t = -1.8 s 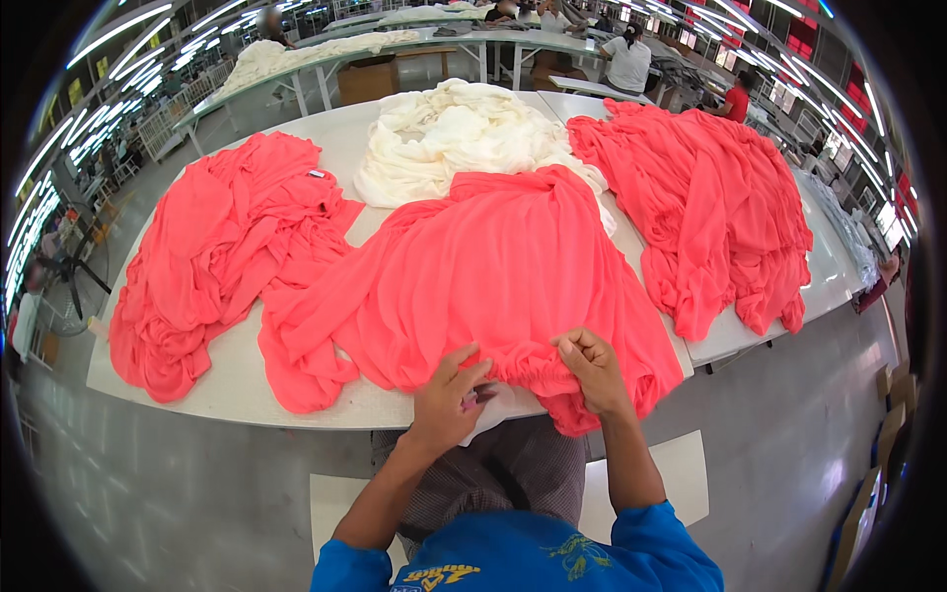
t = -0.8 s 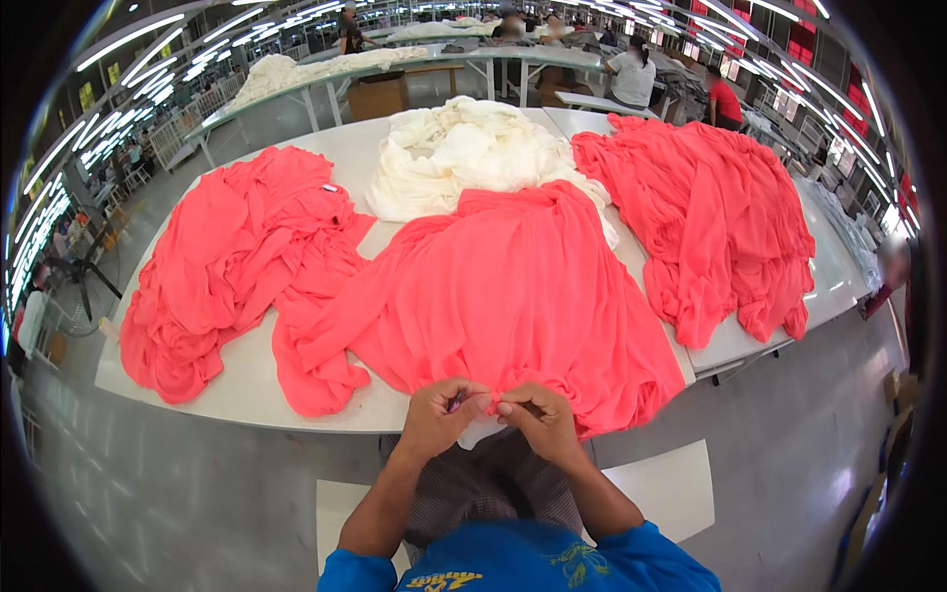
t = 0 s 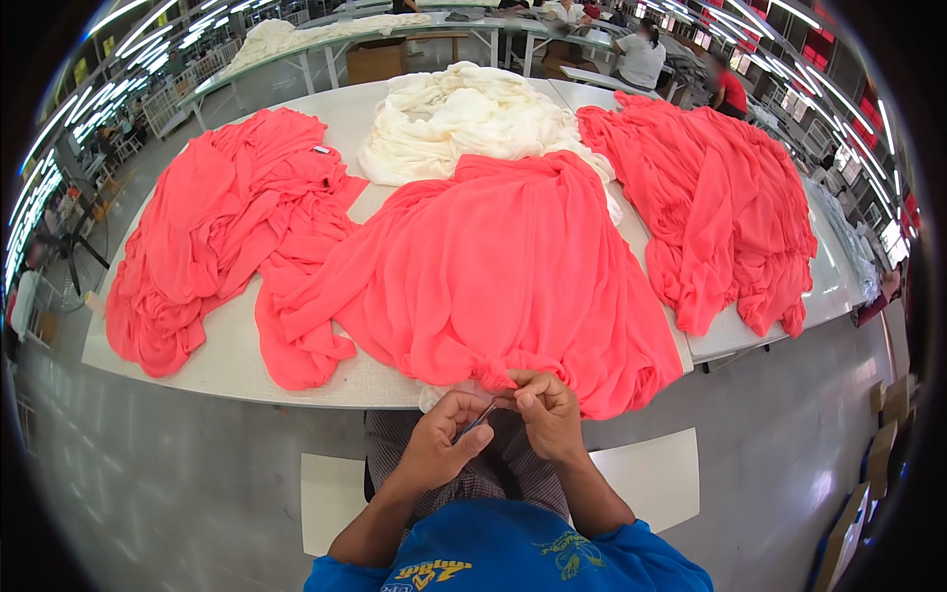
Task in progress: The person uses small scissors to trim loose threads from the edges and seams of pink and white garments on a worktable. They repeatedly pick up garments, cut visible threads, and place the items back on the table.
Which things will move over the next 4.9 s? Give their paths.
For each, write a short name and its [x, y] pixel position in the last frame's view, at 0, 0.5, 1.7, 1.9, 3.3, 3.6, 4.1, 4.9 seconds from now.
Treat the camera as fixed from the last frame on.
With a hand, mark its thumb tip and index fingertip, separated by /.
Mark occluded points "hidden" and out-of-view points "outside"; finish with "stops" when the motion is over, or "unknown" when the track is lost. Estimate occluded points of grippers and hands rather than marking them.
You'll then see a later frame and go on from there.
small thread snips with strap: [478, 419] [471, 402] [433, 354] [433, 343] [363, 207] [366, 224] [364, 224] [371, 227]
pink long-sleeved garment: [493, 274] [495, 272] [505, 270] [505, 268] [487, 236] [480, 247] [470, 245] [471, 252]
left hand: [491, 434]/[488, 409] [488, 402]/[481, 377] [454, 360]/[448, 354] [454, 348]/[447, 343] [384, 200]/[379, 200] [384, 223]/[383, 226] [382, 222]/[382, 225] [396, 228]/[393, 227]
right hand: [521, 394]/[517, 395] [510, 419]/[515, 380] [544, 360]/[539, 369] [548, 342]/[546, 363] [522, 229]/[521, 235] [534, 232]/[535, 253] [537, 228]/[540, 250] [458, 226]/[463, 213]

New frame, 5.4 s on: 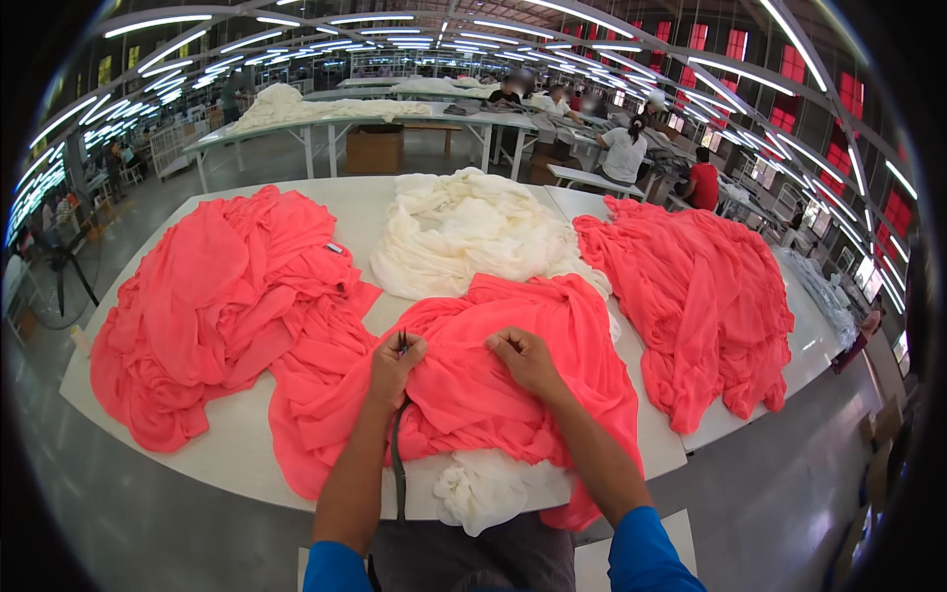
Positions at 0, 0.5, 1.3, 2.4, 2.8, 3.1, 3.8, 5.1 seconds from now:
small thread snips with strap: [401, 343] [403, 343] [400, 342] [391, 348] [392, 350] [376, 343] [423, 469] [508, 461]
pink long-sleeved garment: [485, 377] [502, 376] [513, 372] [504, 375] [513, 377] [511, 383] [530, 385] [489, 380]
white garment: [488, 487] [488, 487] [478, 481] [478, 483] [489, 487] [484, 486] [486, 488] [461, 473]
left hand: [424, 345]/[421, 345] [424, 344]/[421, 344] [419, 340]/[417, 342] [407, 344]/[408, 349] [408, 343]/[406, 353] [387, 335]/[389, 345] [445, 467]/[448, 464] [514, 463]/[514, 448]
right hand: [493, 341]/[493, 348] [526, 507]/[512, 495] [511, 479]/[515, 476] [532, 476]/[530, 475] [547, 476]/[542, 470] [537, 469]/[529, 461] [541, 464]/[531, 461] [529, 475]/[531, 455]

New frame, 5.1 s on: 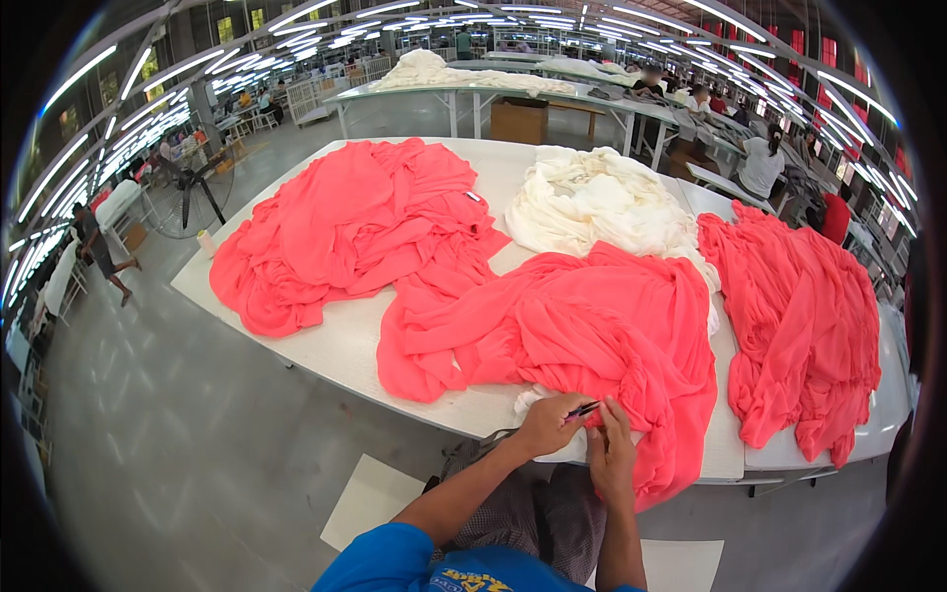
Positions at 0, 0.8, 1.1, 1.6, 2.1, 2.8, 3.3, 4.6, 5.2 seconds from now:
small thread snips with strap: [582, 411] [575, 413] [551, 400] [560, 406] [555, 408] [509, 388] [477, 374] [444, 360] [445, 360]
pink long-sleeved garment: [584, 329] [592, 334] [599, 337] [605, 343] [593, 339] [591, 338] [594, 336] [617, 357] [611, 355]
white garment: [533, 403] [533, 403] [566, 434] [581, 441] [579, 430] [566, 424] stops
left hand: [586, 415]/[590, 400] [582, 412]/[585, 400] [565, 396]/[567, 388] [570, 404]/[571, 397] [570, 405]/[569, 399] [530, 384]/[532, 376] [499, 376]/[489, 357] [464, 357]/[459, 365] [464, 358]/[462, 364]
right hand: [595, 430]/[603, 411] [602, 434]/[611, 411] [599, 442]/[617, 427] [619, 430]/[632, 412] [645, 407]/[659, 397] [650, 408]/[647, 414] [672, 409]/[666, 406] [667, 494]/[695, 490] [596, 522]/[606, 511]

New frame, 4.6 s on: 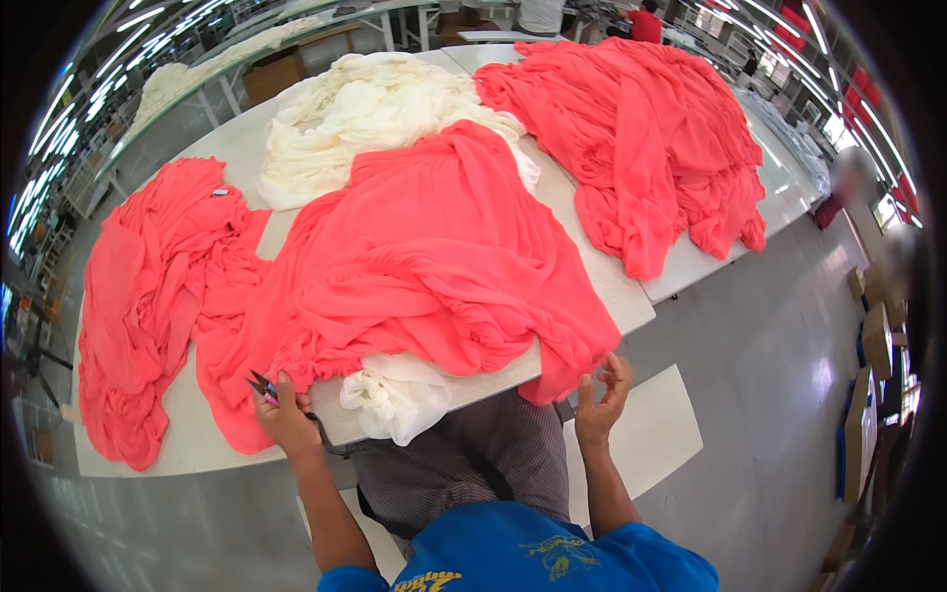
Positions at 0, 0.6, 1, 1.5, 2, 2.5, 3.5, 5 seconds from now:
small thread snips with strap: [265, 388] [267, 387] [268, 383] [219, 342] hidden hidden [339, 491] [274, 366]
pink long-sleeved garment: [436, 266] [430, 269] [423, 264] [406, 261] [265, 83] [387, 308] [403, 303] [401, 289]
left hand: [279, 373]/[283, 381] [281, 372]/[285, 378] [280, 369]/[285, 375] [234, 326]/[235, 322] unknown
right hand: [582, 376]/[611, 356] [530, 432]/[533, 415] [495, 353]/[482, 322] [473, 320]/[482, 300] unknown

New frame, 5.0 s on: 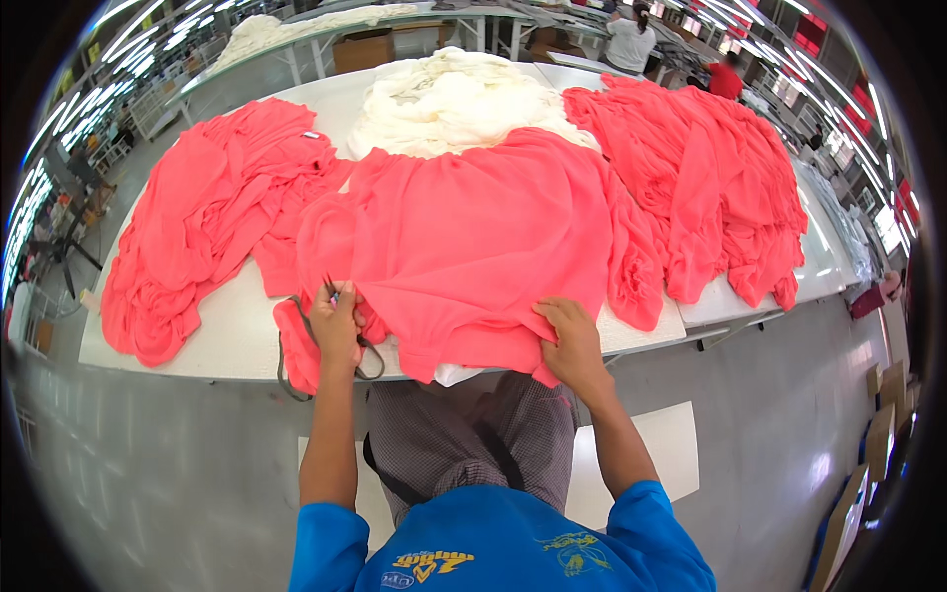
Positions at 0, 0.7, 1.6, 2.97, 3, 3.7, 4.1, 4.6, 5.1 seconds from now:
small thread snips with strap: [331, 293] [346, 304] [342, 306] [342, 308] [341, 308] [338, 309] [429, 341] [510, 334] [517, 350]
pink long-sleeved garment: [473, 252] [501, 252] [497, 259] [499, 256] [501, 257] [503, 252] [496, 246] [485, 243] [484, 248]
left hand: [349, 283]/[349, 289] [362, 294]/[362, 303] [359, 299]/[359, 304] [359, 303]/[358, 309] [358, 303]/[357, 309] [352, 300]/[352, 308] [455, 333]/[449, 339] [549, 352]/[541, 335] [550, 376]/[551, 345]
right hand: [551, 334]/[541, 309] [581, 327]/[573, 316] [519, 434]/[555, 380] [590, 371]/[573, 369] [584, 369]/[569, 369] [621, 297]/[631, 303] [586, 332]/[573, 331] [565, 363]/[553, 359] [585, 356]/[571, 356]

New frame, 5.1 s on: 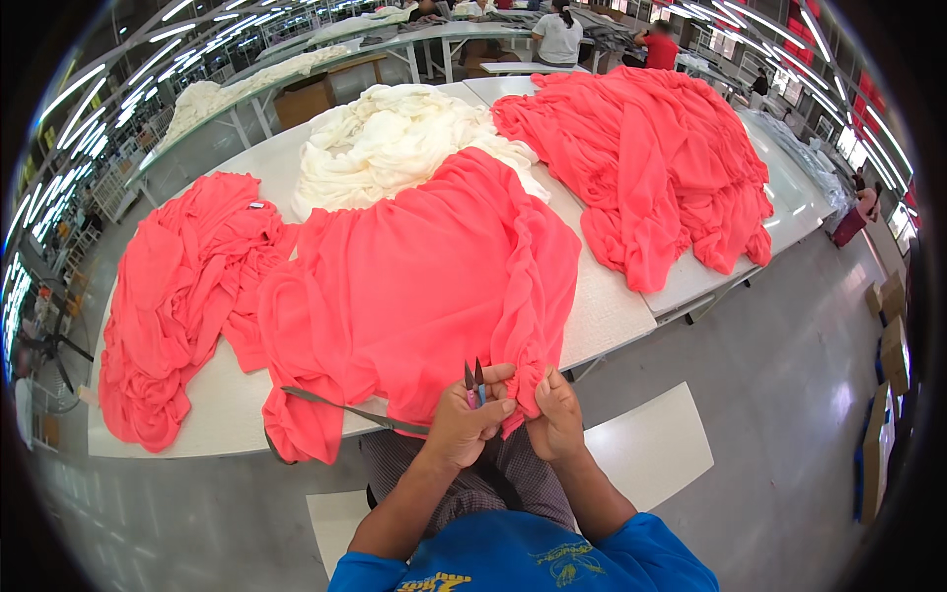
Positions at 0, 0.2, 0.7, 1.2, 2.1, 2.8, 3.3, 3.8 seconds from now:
small thread snips with strap: [475, 385] [473, 385] [467, 391] [174, 532] [244, 481] [292, 461] [309, 425] [323, 428]
pink long-sleeved garment: [422, 293] [421, 294] [414, 298] [429, 292] [390, 315] stops
left hand: [512, 404]/[509, 372] [505, 403]/[507, 372] [495, 391]/[495, 378] [169, 503]/[166, 504] [257, 466]/[257, 462] [292, 446]/[290, 442] [323, 417]/[313, 408] [334, 417]/[335, 415]
right hand: [543, 378]/[529, 380] [552, 376]/[523, 371] [601, 351]/[571, 337] [628, 297]/[632, 281] [343, 477]/[317, 447] [352, 384]/[342, 387] [353, 400]/[343, 401] [357, 401]/[348, 403]

